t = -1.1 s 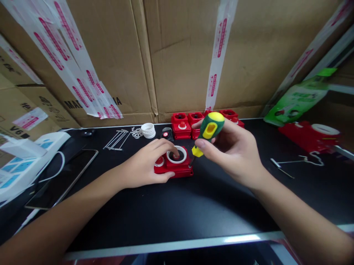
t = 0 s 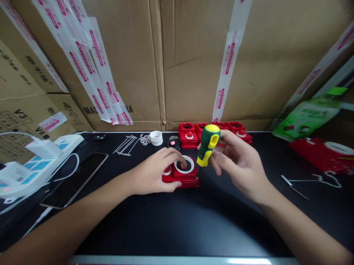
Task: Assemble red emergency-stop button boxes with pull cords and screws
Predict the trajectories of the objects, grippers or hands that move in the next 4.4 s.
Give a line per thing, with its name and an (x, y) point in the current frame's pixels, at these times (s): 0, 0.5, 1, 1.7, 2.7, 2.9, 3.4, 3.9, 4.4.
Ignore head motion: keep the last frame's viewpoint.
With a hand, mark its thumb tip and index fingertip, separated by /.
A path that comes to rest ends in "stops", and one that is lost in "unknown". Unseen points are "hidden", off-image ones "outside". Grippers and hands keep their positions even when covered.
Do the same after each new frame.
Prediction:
green and yellow screwdriver: (207, 146) (205, 145) (209, 144) (204, 142) (213, 143) (219, 146) (236, 143) (228, 139) (251, 131)
small silver screw: (197, 176) (197, 176) (197, 176) (197, 176) (197, 176) (197, 176) (196, 177) (181, 159) hidden
left hand: (178, 182)/(186, 169) (179, 183)/(185, 169) (178, 182)/(186, 169) (179, 181)/(185, 166) (179, 181)/(185, 167) (179, 181)/(185, 167) (178, 183)/(185, 168) (179, 163)/(180, 166) (149, 131)/(144, 139)
right hand: (208, 151)/(206, 140) (196, 163)/(201, 142) (196, 158)/(201, 151) (198, 157)/(201, 148) (199, 160)/(199, 142) (203, 154)/(201, 147) (231, 142)/(225, 131) (231, 130)/(225, 131) (256, 119)/(253, 125)

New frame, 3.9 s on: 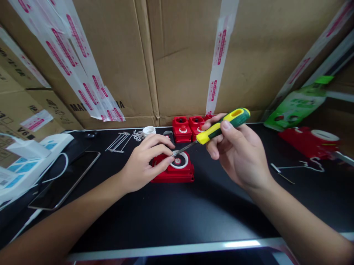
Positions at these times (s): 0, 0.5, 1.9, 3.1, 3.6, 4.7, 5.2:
green and yellow screwdriver: (218, 129) (240, 120) (228, 132) (227, 128) (221, 130) (218, 132) (222, 130)
red button box with white ring: (174, 169) (174, 169) (174, 169) (187, 172) (187, 171) (186, 173) (189, 178)
left hand: (171, 157)/(173, 160) (141, 126)/(136, 134) (157, 143)/(159, 147) (176, 171)/(180, 161) (178, 182)/(183, 156) (178, 186)/(183, 159) (180, 191)/(186, 161)
right hand: (220, 120)/(215, 122) (245, 107)/(242, 114) (225, 118)/(218, 128) (217, 124)/(215, 127) (208, 127)/(214, 135) (218, 120)/(216, 120) (239, 112)/(215, 125)

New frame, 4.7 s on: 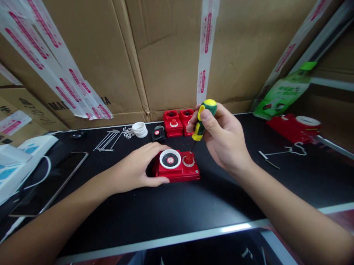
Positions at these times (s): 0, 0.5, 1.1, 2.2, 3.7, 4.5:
red button box with white ring: (177, 166) (179, 171) (179, 174) (179, 172) stops
right hand: (201, 110)/(201, 111) (221, 100)/(199, 115) (232, 95)/(206, 124) (235, 88)/(202, 117) (246, 84)/(202, 110) (236, 90)/(208, 121)

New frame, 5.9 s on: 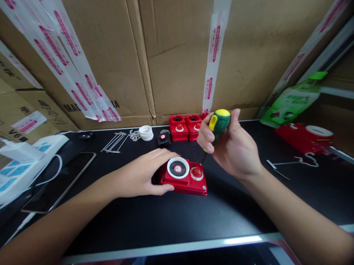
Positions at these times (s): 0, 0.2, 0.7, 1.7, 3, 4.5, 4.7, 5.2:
right hand: (245, 99)/(210, 126) (245, 95)/(215, 124) (248, 94)/(213, 121) (247, 95)/(210, 121) (262, 96)/(213, 127) (265, 101)/(218, 129) (261, 99)/(211, 127) (263, 97)/(212, 129)

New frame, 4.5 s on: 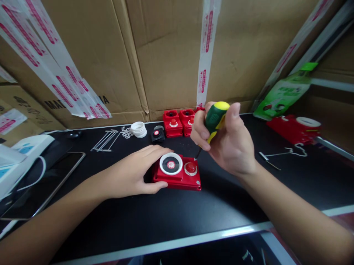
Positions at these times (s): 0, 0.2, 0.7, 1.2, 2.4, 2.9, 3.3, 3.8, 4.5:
green and yellow screwdriver: (213, 122) (214, 123) (214, 124) (213, 124) (214, 124) (214, 121) (228, 113) (196, 149) (193, 145)
small silver screw: (195, 159) (195, 159) (195, 159) (195, 159) (195, 159) (195, 159) (195, 159) (186, 155) (171, 150)
left hand: (167, 183)/(176, 157) (166, 183)/(176, 157) (167, 183)/(175, 156) (167, 184)/(176, 156) (167, 183)/(176, 156) (167, 184)/(176, 156) (166, 184)/(176, 157) (161, 187)/(170, 165) (163, 168)/(173, 157)
right hand: (260, 87)/(211, 122) (256, 85)/(203, 120) (257, 83)/(204, 122) (258, 86)/(204, 125) (253, 85)/(203, 121) (253, 89)/(202, 121) (263, 78)/(228, 116) (184, 161)/(195, 157) (174, 154)/(173, 151)

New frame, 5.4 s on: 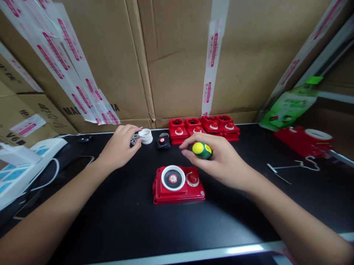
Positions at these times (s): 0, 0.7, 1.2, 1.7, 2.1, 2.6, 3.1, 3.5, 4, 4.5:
green and yellow screwdriver: (202, 150) (234, 138) (230, 149) (224, 150) (225, 149) (216, 148) (209, 142) (206, 141) (203, 138) (212, 138)
red button box with white ring: (179, 185) (179, 185) (178, 177) (177, 175) (177, 174) (177, 174) (176, 172) (177, 171) stops
left hand: (141, 139)/(143, 132) (155, 151)/(160, 145) (168, 193)/(177, 161) (168, 189)/(176, 159) (168, 188)/(176, 160) (167, 189)/(175, 161) (168, 187)/(175, 158) (169, 187)/(176, 158) (168, 184)/(175, 158) (168, 181)/(175, 157)
right hand: (185, 154)/(182, 152) (227, 115)/(219, 136) (220, 127)/(221, 152) (209, 132)/(214, 153) (209, 132)/(217, 154) (195, 147)/(212, 136) (196, 141)/(200, 124) (201, 141)/(193, 122) (211, 127)/(200, 130) (218, 128)/(207, 141)

